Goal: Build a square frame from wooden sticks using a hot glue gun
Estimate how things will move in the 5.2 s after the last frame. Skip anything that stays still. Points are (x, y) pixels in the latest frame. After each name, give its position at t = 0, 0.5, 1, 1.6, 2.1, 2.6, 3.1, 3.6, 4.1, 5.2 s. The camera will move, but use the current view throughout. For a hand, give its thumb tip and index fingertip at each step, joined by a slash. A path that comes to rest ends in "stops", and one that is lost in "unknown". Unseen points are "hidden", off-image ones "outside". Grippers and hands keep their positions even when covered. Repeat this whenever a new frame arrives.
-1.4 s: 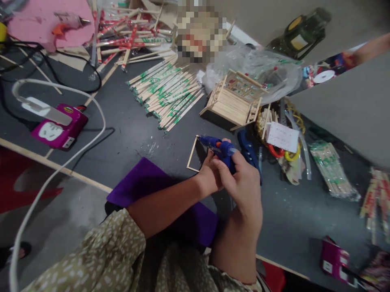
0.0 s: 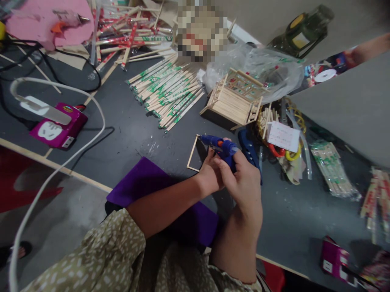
blue hot glue gun: (224, 149) (224, 150) (225, 150) (228, 150) (231, 164) (221, 158) stops
right hand: (218, 160)/(223, 140) (218, 160)/(221, 145) (219, 159)/(222, 143) (220, 160)/(221, 147) (225, 174)/(221, 169) (221, 169)/(218, 169) (219, 168)/(216, 167) (219, 169)/(216, 168) stops

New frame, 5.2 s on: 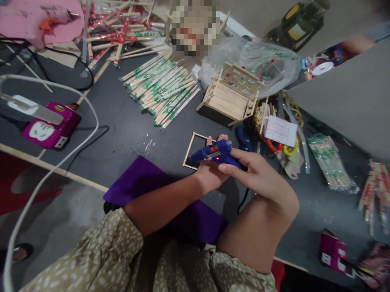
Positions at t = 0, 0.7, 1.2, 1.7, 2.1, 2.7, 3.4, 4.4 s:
blue hot glue gun: (218, 152) (317, 145) (301, 143) stops
square wooden stick frame: (202, 153) (203, 153) (216, 159) (210, 155) (204, 152) (202, 152) (205, 153) (207, 151)
left hand: (234, 164)/(231, 150) (237, 169)/(230, 145) (222, 152)/(218, 150) (191, 130)/(186, 129) (191, 141)/(182, 140) stops
right hand: (216, 165)/(215, 165) (320, 155)/(307, 160) (286, 138)/(279, 145) (228, 134)/(221, 134) (206, 135)/(202, 135) (205, 133)/(201, 135) (192, 163)/(194, 163) (202, 163)/(200, 163)

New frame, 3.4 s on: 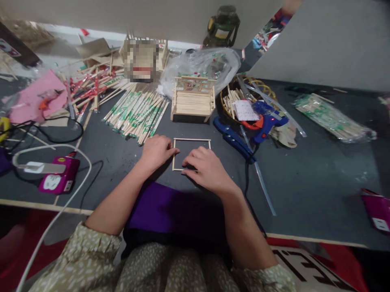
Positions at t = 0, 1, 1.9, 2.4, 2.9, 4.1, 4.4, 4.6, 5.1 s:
left hand: (178, 150)/(170, 152) (178, 150)/(170, 153) (172, 170)/(175, 165) (173, 170)/(178, 159) (173, 170)/(178, 158) (170, 133)/(178, 130) (169, 134)/(178, 131) (167, 134)/(175, 131) (175, 163)/(179, 131)
right hand: (181, 169)/(184, 167) (188, 165)/(188, 166) (203, 169)/(197, 169) (194, 168)/(190, 165) (194, 168)/(187, 167) (228, 147)/(223, 150) (220, 150)/(217, 153) (221, 149)/(219, 153) (189, 166)/(186, 166)

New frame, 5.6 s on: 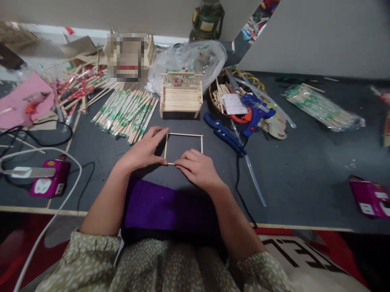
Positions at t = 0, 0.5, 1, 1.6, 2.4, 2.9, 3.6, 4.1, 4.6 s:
square wooden stick frame: (184, 149) (184, 150) (183, 150) (188, 144) (193, 146) (192, 144) (188, 144) (190, 144) (192, 137)
left hand: (166, 163)/(171, 129) (164, 146)/(165, 128) (170, 145)/(162, 149) (167, 140)/(159, 136) (161, 139)/(163, 137) (163, 137)/(164, 140) (168, 140)/(167, 143) (170, 140)/(167, 142) (170, 140)/(168, 140)
right hand: (177, 164)/(174, 165) (209, 144)/(204, 145) (199, 145)/(200, 150) (207, 138)/(206, 134) (216, 144)/(209, 138) (225, 143)/(224, 143) (205, 142)/(207, 146) (210, 140)/(211, 143) (211, 139)/(212, 139)

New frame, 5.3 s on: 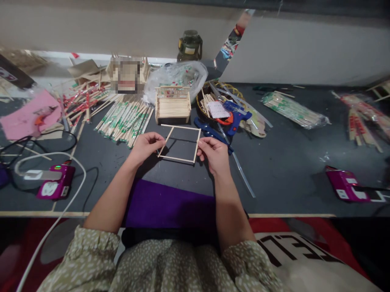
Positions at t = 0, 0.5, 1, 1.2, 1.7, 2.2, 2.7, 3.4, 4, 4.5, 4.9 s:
right hand: (197, 141)/(197, 143) (195, 143)/(196, 145) (191, 145)/(193, 148) (191, 146)/(193, 147) (189, 148)/(191, 146) (189, 148)/(190, 146) (190, 148)/(190, 145) (190, 148)/(190, 145) (194, 149)/(192, 145) stops

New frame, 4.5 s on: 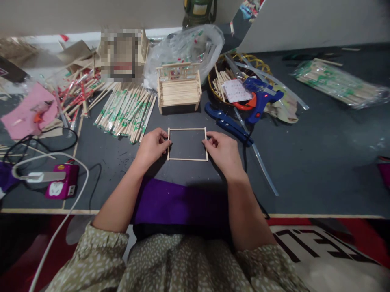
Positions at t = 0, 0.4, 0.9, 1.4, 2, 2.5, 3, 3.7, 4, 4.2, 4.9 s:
blue hot glue gun: (263, 95) (263, 95) (263, 95) (263, 95) (283, 93) (217, 124) (196, 127) stops
right hand: (204, 140)/(202, 137) (205, 141)/(202, 136) (267, 123)/(262, 121) (263, 110)/(263, 118) (265, 102)/(271, 109) (208, 135)/(208, 128) (191, 138)/(191, 130) stops

